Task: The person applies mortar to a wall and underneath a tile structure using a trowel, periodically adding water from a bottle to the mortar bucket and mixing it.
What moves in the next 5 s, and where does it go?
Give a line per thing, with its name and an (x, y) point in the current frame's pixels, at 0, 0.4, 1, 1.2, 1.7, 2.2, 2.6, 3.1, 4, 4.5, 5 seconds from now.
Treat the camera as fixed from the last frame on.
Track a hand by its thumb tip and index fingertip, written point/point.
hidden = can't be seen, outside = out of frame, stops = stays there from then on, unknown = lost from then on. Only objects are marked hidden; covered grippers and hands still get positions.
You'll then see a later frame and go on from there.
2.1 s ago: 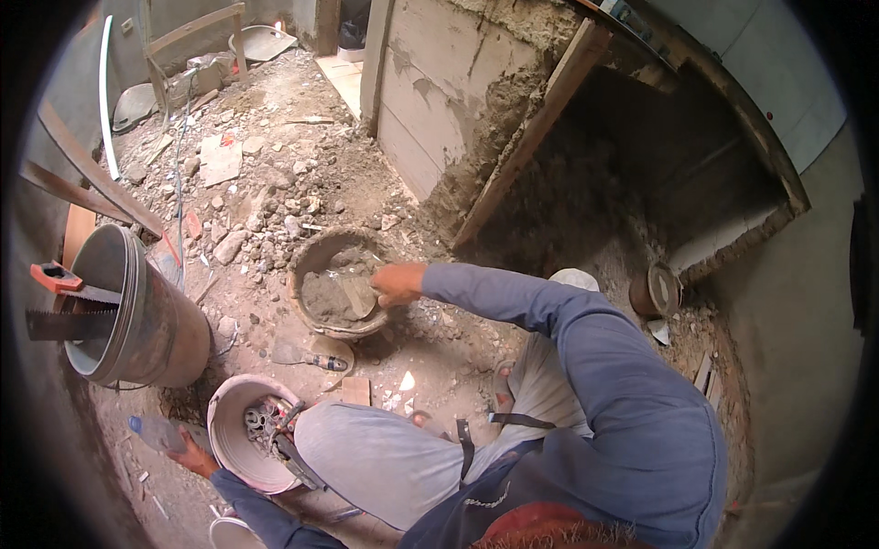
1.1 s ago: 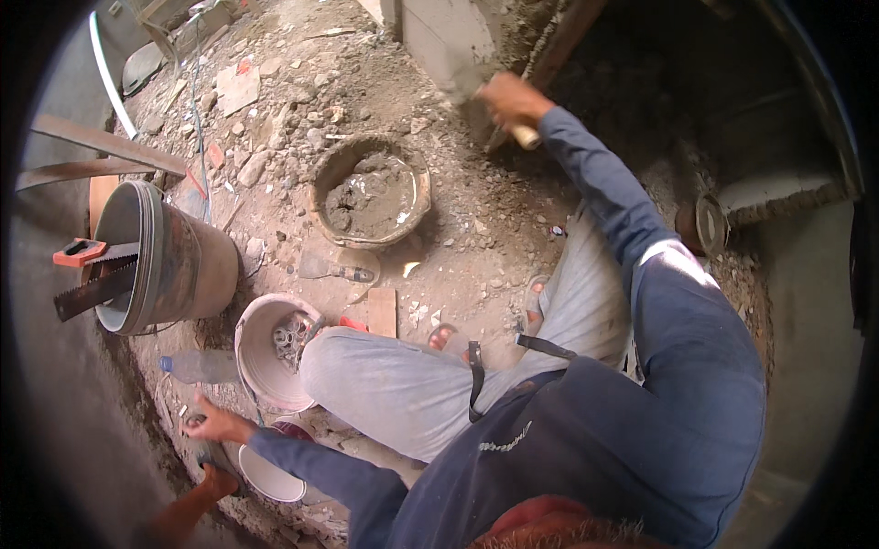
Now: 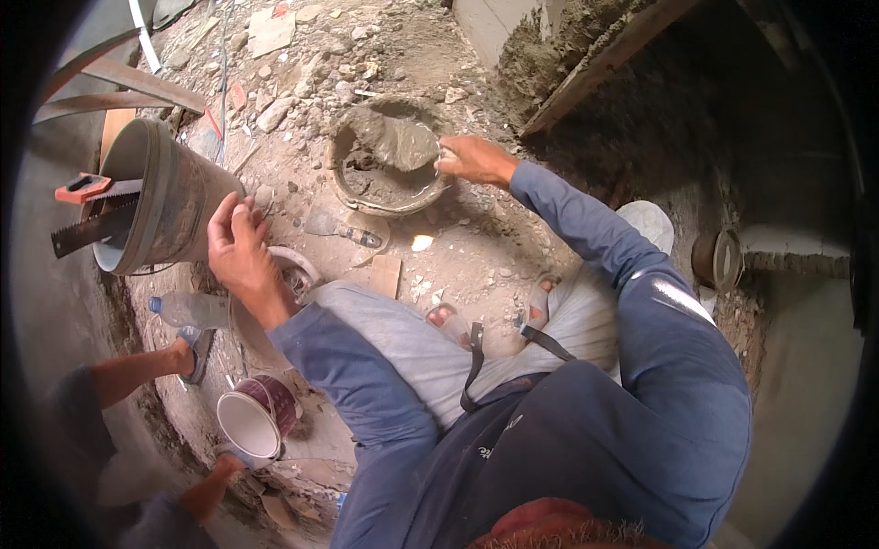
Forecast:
wooden-handled trowel: (416, 145) (427, 109) (538, 93) (548, 135) (604, 161) (620, 189) (631, 223) (498, 184) (462, 182) (462, 182) (405, 145)
mortar bucket: (393, 156) (393, 156) (393, 156) (390, 154) (400, 152) (398, 203) (388, 209) (388, 202) (368, 213) (363, 183) (353, 187)
reddish rectangular board: (89, 58) (89, 58) (89, 58) (89, 58) (89, 58) (89, 58) (89, 58) (89, 58) (452, 83) (446, 84) (432, 82)
left hand: (239, 206)/(237, 196) (239, 209)/(235, 199) (355, 188)/(338, 183) (425, 210)/(415, 199) (404, 147)/(396, 169) (345, 144)/(349, 168) (329, 166)/(337, 185) (338, 159)/(346, 178) (299, 168)/(310, 192) (306, 147)/(317, 164) (279, 191)/(282, 196)
right hand: (441, 166)/(443, 150) (439, 115)/(442, 124) (547, 116)/(560, 132) (532, 164)/(549, 174) (569, 184)/(579, 180) (586, 204)/(592, 196) (488, 226)/(489, 220) (423, 224)/(432, 222) (447, 149)/(451, 152) (462, 140)/(457, 149) (402, 188)/(402, 173)

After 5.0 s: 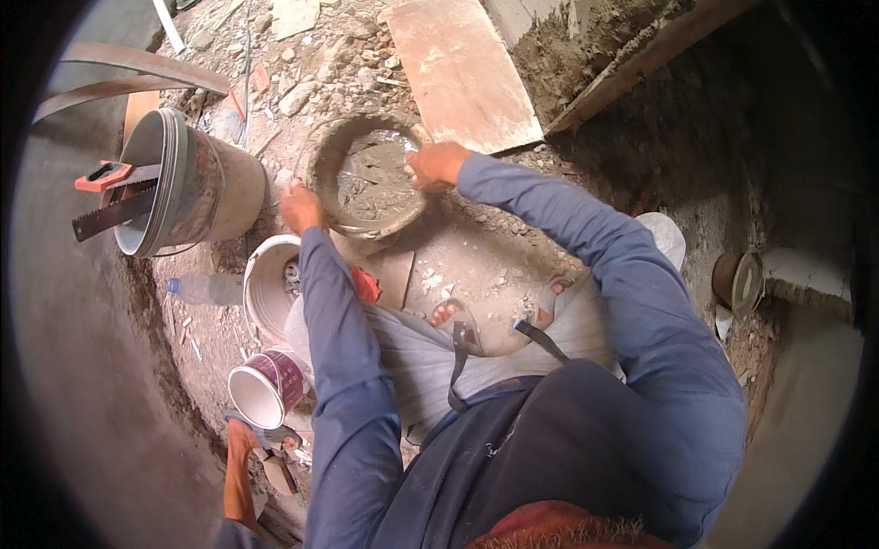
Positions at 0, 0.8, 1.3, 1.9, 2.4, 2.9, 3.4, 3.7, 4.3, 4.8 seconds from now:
wooden-handled trowel: (393, 170) (341, 186) (293, 244) (393, 220) (346, 270) (364, 163) (480, 22) (379, 82) (364, 222) (167, 487)
mortar bucket: (371, 177) (395, 173) (393, 173) (406, 166) (399, 172) (394, 165) (394, 164) (396, 162) (408, 161) (403, 164)
left hand: (296, 180)/(300, 184) (324, 174)/(338, 176) (331, 172)/(343, 175) (335, 166)/(345, 164) (331, 171)/(341, 166) (322, 178)/(327, 173) (325, 185)/(334, 182) (329, 178)/(337, 173) (341, 170)/(350, 165) (336, 170)/(342, 165)
right hand: (417, 183)/(419, 167) (455, 132)/(460, 129) (436, 163)/(434, 155) (464, 178)/(476, 162) (438, 202)/(450, 187) (468, 146)/(475, 131) (512, 27)/(515, 40) (485, 70)/(499, 61) (462, 189)/(466, 171) (411, 162)/(422, 159)

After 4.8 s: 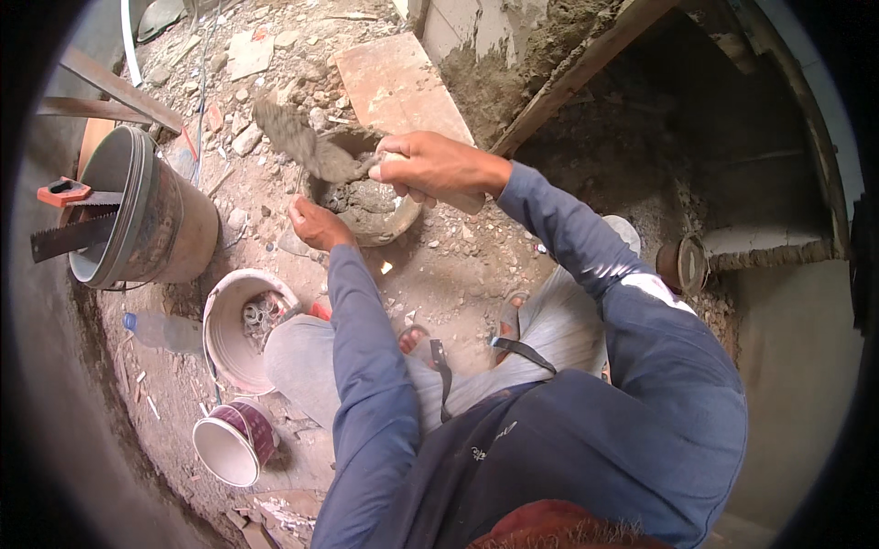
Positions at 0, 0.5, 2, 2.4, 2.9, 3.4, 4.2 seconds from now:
wooden-handled trowel: (341, 165) (483, 30) (343, 117) (510, 16) (394, 197) (401, 164) (418, 90)
left hand: (298, 197)/(302, 194) (304, 192)/(307, 189) (309, 194)/(316, 194) (310, 193)/(319, 193) (312, 198)/(320, 198) stops
right hand: (387, 170)/(393, 172) (519, 51)/(515, 56) (406, 113)/(404, 133) (528, 27)/(541, 40) (421, 195)/(415, 190) (429, 186)/(431, 168) (459, 109)/(465, 112)

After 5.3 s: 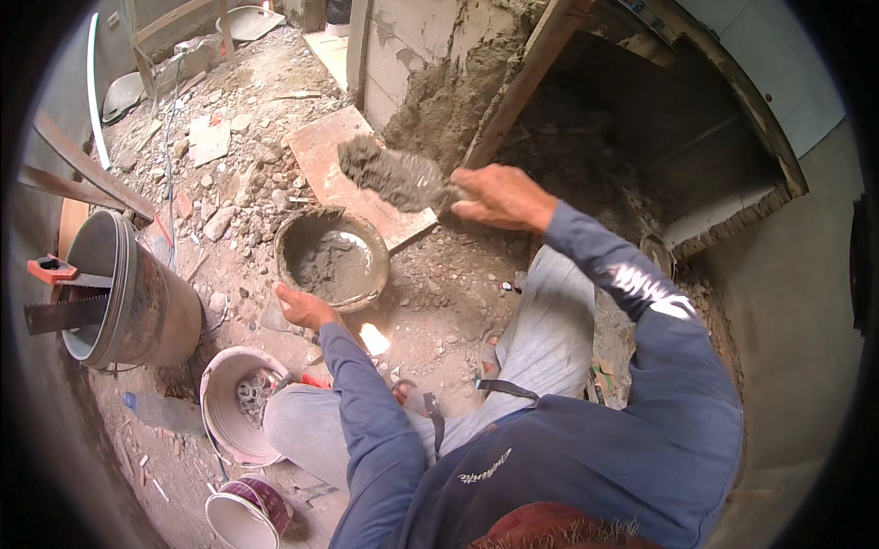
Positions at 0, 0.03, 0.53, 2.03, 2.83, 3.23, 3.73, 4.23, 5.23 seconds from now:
wooden-handled trowel: (419, 184) (424, 177) (529, 61) outside outside outside (369, 170) outside (351, 261)
mortar bucket: (332, 261) (332, 261) (335, 259) (342, 242) (339, 246) (334, 256) (335, 255) (334, 258) (332, 266)
left hand: (275, 287)/(284, 286) (276, 287)/(284, 285) (280, 284)/(286, 282) (293, 259)/(295, 265) (289, 262)/(295, 265) (283, 277)/(289, 278) (282, 279)/(289, 279) (278, 281)/(283, 284) (281, 285)/(297, 285)
right hand: (456, 210)/(460, 191) (464, 204)/(466, 182) (585, 70)/(577, 94) outside outside outside/(515, 15) (408, 179)/(407, 172) outside (380, 261)/(382, 261)

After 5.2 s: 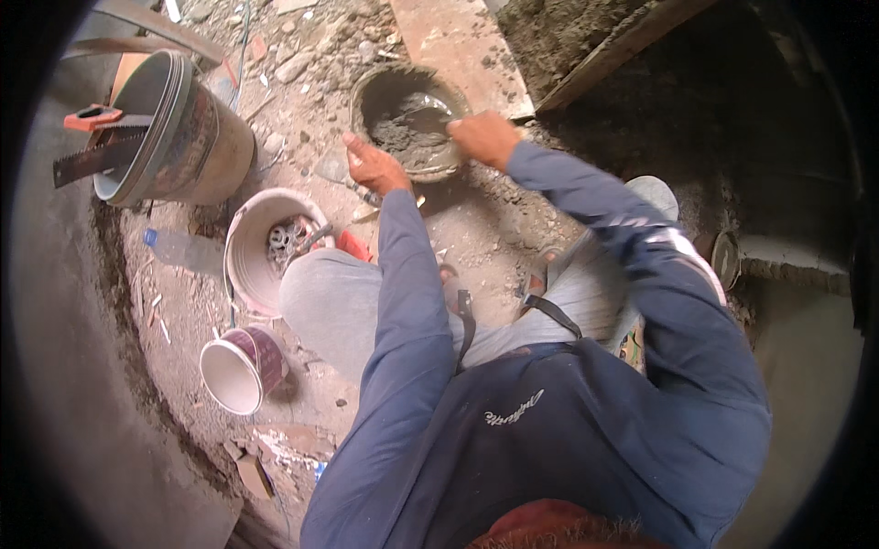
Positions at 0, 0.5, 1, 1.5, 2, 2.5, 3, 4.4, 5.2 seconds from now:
wooden-handled trowel: (431, 124) (446, 71) (415, 111) (474, 107) (539, 161) (560, 127) (720, 13) (613, 80) (518, 159)
mortar bucket: (409, 124) (412, 125) (386, 132) stops
clear plastic bottle with blue cap: (187, 251) (187, 251) (187, 251) (187, 251) (172, 246) (149, 257) (173, 178) (301, 137) (232, 205)
left hand: (346, 131)/(364, 136) (354, 128)/(376, 137) (327, 150)/(327, 164) (168, 248)/(137, 279) (192, 235)/(170, 251) (159, 254)/(128, 264) (193, 194)/(160, 177) (288, 176)/(283, 116) (226, 169)/(193, 150)
right hand: (464, 132)/(465, 133) (477, 78)/(483, 78) (456, 123)/(457, 123) (505, 137)/(512, 127) (557, 189)/(565, 195) (572, 152)/(575, 160) (755, 40)/(743, 58) (647, 92)/(637, 98) (547, 188)/(540, 182)

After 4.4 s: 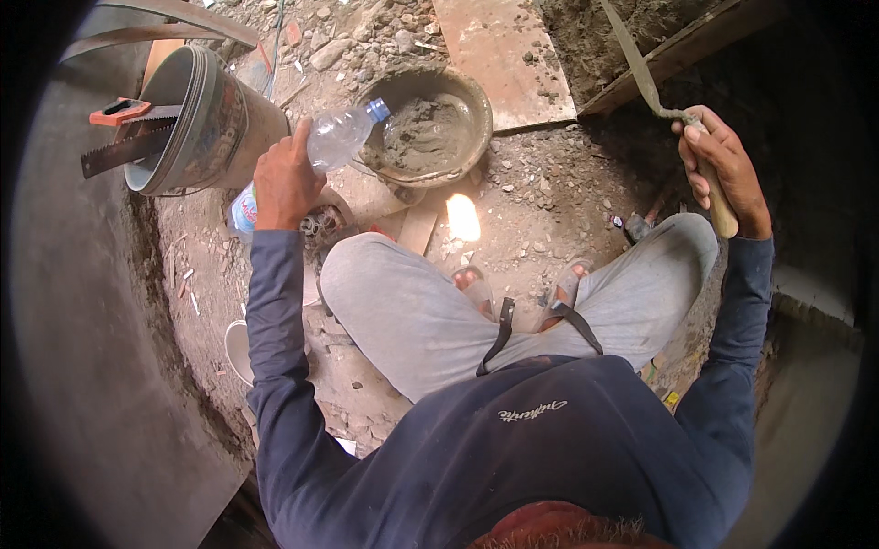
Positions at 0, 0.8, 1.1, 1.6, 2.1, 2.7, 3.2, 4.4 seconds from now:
wooden-handled trowel: (655, 104) (547, 177) (547, 211) (534, 152) (432, 121) (448, 86) (460, 167) (530, 109)
mortar bucket: (423, 128) (423, 128) (423, 128) (423, 128) (423, 128) (420, 131) (432, 142) (404, 141)
clear plastic bottle with blue cap: (313, 158) (244, 232) (227, 240) (210, 247) (210, 227) (210, 227) (210, 227) (209, 276)
left hand: (314, 176)/(308, 118) (255, 164)/(223, 145) (253, 151)/(222, 148) (209, 241)/(197, 257) (225, 271)/(221, 277) (351, 122)/(358, 136) (369, 129)/(375, 135) (170, 284)/(170, 288)
right hand: (690, 124)/(680, 128) (574, 212)/(569, 202) (558, 248)/(557, 244) (563, 190)/(563, 164) (461, 121)/(468, 128) (479, 100)/(482, 103) (488, 179)/(483, 164) (561, 143)/(567, 130)

